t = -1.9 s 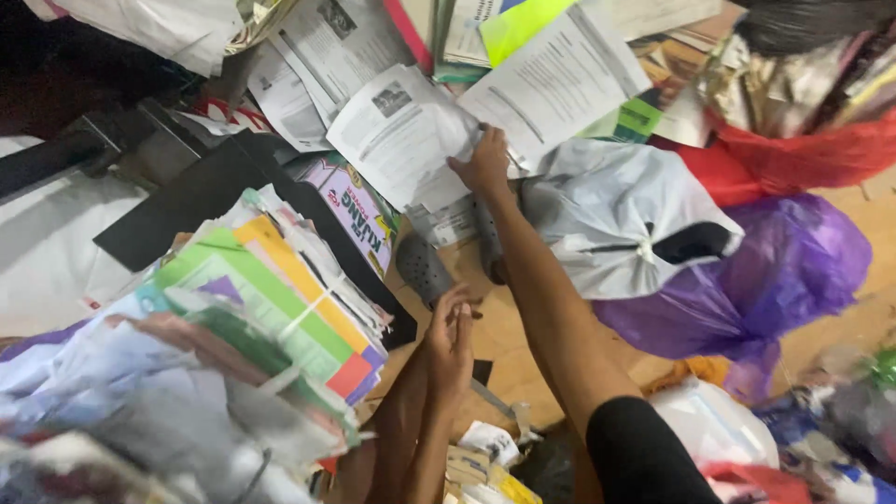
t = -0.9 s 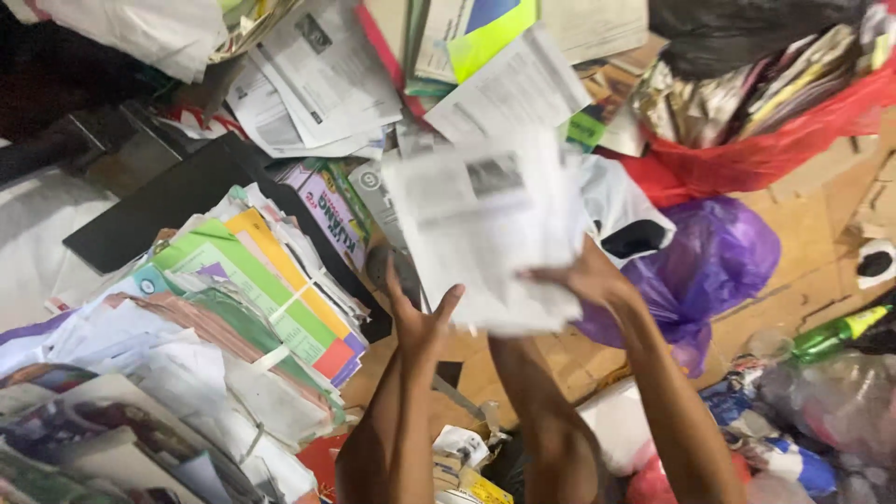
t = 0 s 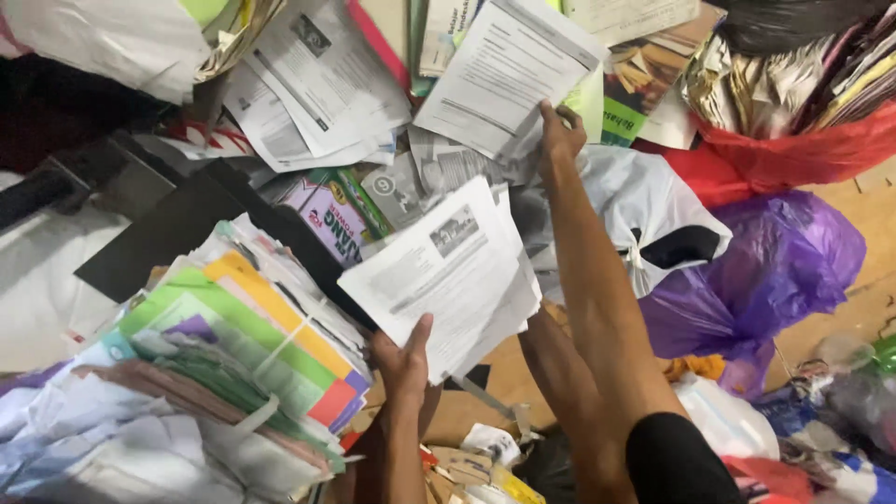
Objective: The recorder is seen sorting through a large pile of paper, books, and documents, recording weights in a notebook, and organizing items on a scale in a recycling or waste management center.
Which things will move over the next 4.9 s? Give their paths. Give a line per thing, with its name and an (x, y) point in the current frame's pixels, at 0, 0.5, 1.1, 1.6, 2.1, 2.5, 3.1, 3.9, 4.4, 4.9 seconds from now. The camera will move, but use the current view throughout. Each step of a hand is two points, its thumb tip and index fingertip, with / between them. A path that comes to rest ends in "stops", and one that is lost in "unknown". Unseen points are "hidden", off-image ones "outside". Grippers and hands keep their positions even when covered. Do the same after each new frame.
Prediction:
white printed sheets with small photo: (441, 277) (413, 259) (497, 279) (462, 319) hidden hidden hidden hidden hidden hidden
white text pages with gray header: (507, 77) (502, 127) (612, 466) outside (453, 384) (420, 340) outside hidden hidden hidden
grayscale booklet cover: (455, 164) (455, 164) (455, 164) (455, 164) (465, 158) (490, 186) outside (466, 406) (441, 347) hidden
neon yellow sheet: (585, 101) (585, 101) (585, 101) (585, 101) (585, 101) (585, 101) (585, 101) (585, 101) (480, 135) (509, 337)
left hand: (427, 316)/(409, 300) (408, 295)/(391, 281) (500, 345)/(505, 312) (526, 390)/(514, 346) (435, 399)/(433, 367) (426, 359)/(409, 336) (471, 413)/(477, 384) (439, 422)/(432, 393) (424, 375)/(402, 352) (458, 340)/(464, 330)
right hand: (541, 98)/(561, 107) (534, 140)/(542, 135) (687, 328)/(685, 297) (632, 392)/(664, 321) (506, 156)/(537, 133) (539, 174)/(551, 161) (593, 454)/(592, 434) (575, 165)/(601, 144) (532, 174)/(539, 175) (632, 384)/(622, 368)

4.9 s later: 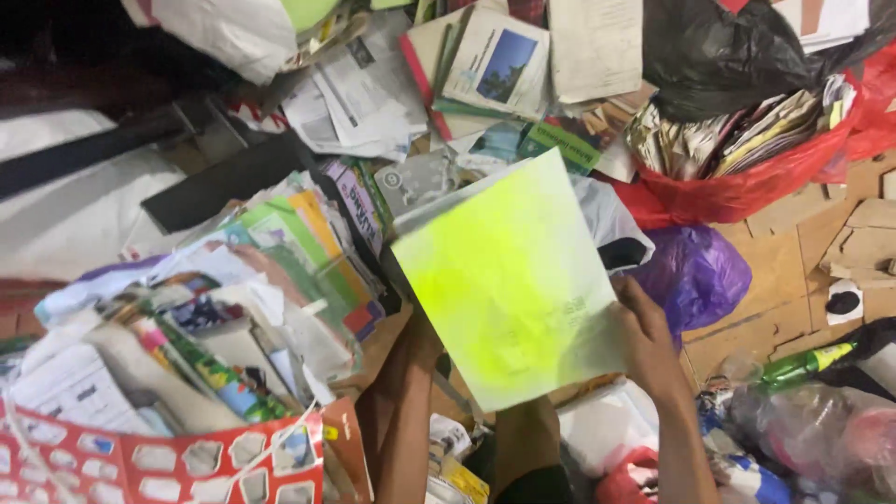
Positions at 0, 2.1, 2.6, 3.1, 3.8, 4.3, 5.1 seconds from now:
neon yellow sheet: (507, 280) hidden hidden (404, 488) hidden outside outside
loose bunch of white worksheets: (357, 95) (350, 50) (346, 89) (308, 281) hidden hidden outside
right hand: (618, 306)/(610, 295) (367, 77)/(382, 80) (393, 124)/(389, 126) (497, 289)/(530, 257) unknown

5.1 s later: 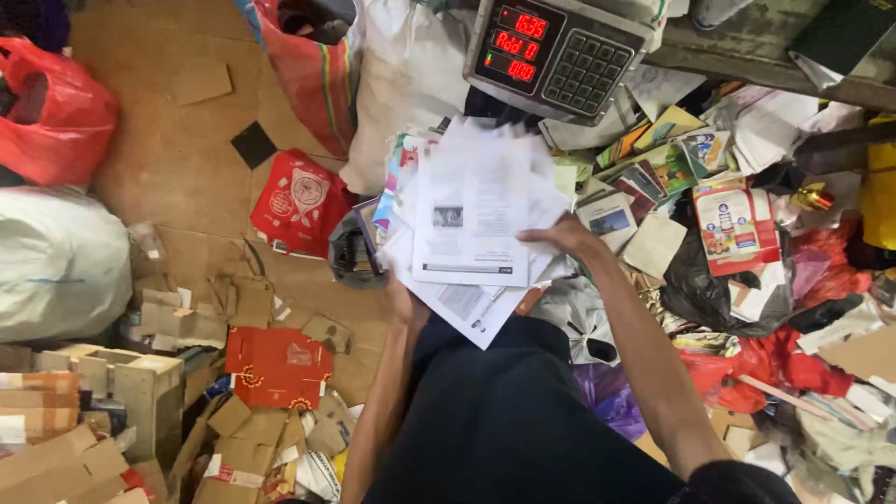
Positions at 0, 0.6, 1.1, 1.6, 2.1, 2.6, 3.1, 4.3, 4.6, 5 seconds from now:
neon yellow sheet: (529, 205) (560, 190) stops
left hand: (393, 264)/(414, 244) (435, 265)/(423, 260) (421, 270)/(424, 267) (408, 271)/(429, 266) (423, 268)/(433, 267) (418, 243)/(420, 239) (423, 238)/(402, 239) (443, 273)/(422, 273) (454, 274)/(430, 273) (455, 275)/(440, 281)
right hand: (519, 239)/(527, 212) (500, 202)/(525, 163) (478, 210)/(504, 167) (475, 179)/(492, 147) (479, 196)/(491, 148) (466, 212)/(479, 167) (494, 191)/(518, 151) (491, 190)/(504, 155) (470, 201)/(482, 165) (464, 203)/(467, 170)

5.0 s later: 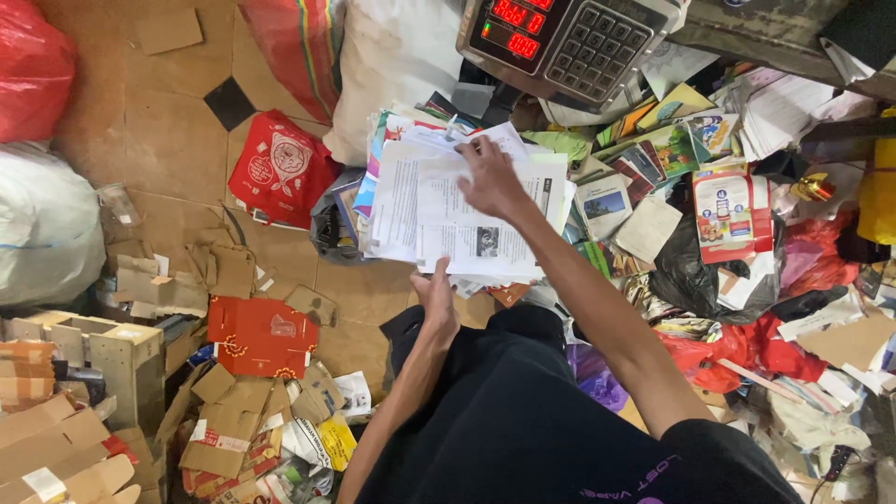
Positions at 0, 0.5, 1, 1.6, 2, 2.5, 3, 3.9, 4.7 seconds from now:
light green paper: (560, 144) (560, 144) (560, 144) (560, 144) (560, 144) (560, 144) (560, 144) (560, 144) (568, 175)
left hand: (445, 256)/(430, 261) (449, 253)/(439, 254) (440, 258)/(433, 256) (400, 256)/(367, 268) (531, 244)/(531, 206) (587, 286)/(596, 275) (535, 269)/(536, 265) (521, 275)/(522, 271) (530, 273)/(531, 272)
right hand: (460, 181)/(465, 144) (500, 145)/(493, 135) (560, 146)/(543, 149) (457, 172)/(444, 167) (533, 147)/(538, 115) (578, 269)/(582, 266) (533, 222)/(543, 205) (525, 190)/(525, 197) (541, 193)/(540, 193)

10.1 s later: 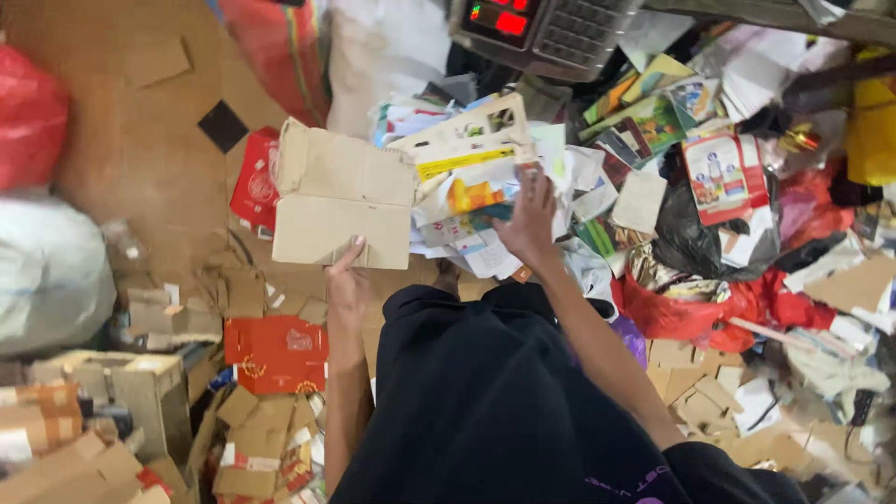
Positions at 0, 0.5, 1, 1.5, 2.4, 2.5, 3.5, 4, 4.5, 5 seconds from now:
paper stack with yellow promo flyer: (476, 189) (495, 198) (498, 204) (493, 209) (484, 212) (488, 212) (468, 173) (468, 173) hidden hidden
flat brown cardboard piece: (344, 199) (367, 160) (418, 141) (414, 166) (409, 157) (416, 157) hidden hidden hidden hidden
crumpled white paper: hidden (585, 175) (585, 175) (585, 175) (585, 175) (585, 175) (585, 175) (585, 175) (569, 169) (536, 225)
left hand: (359, 240)/(354, 223) (374, 200)/(371, 185) (408, 191)/(412, 179) (419, 206)/(417, 190) (402, 201)/(408, 190) (406, 194)/(408, 177) (607, 248)/(600, 235) (563, 267)/(562, 272) (535, 253)/(533, 258) (541, 264)/(540, 266)
right hand: (485, 219)/(526, 164) (542, 242)/(571, 229) (553, 241)/(562, 248) (560, 218)/(573, 212) (540, 212)/(560, 185) (541, 211)/(558, 189) (688, 255)/(670, 245) (560, 237)/(572, 238) (575, 177)/(577, 185) (535, 230)/(540, 225)

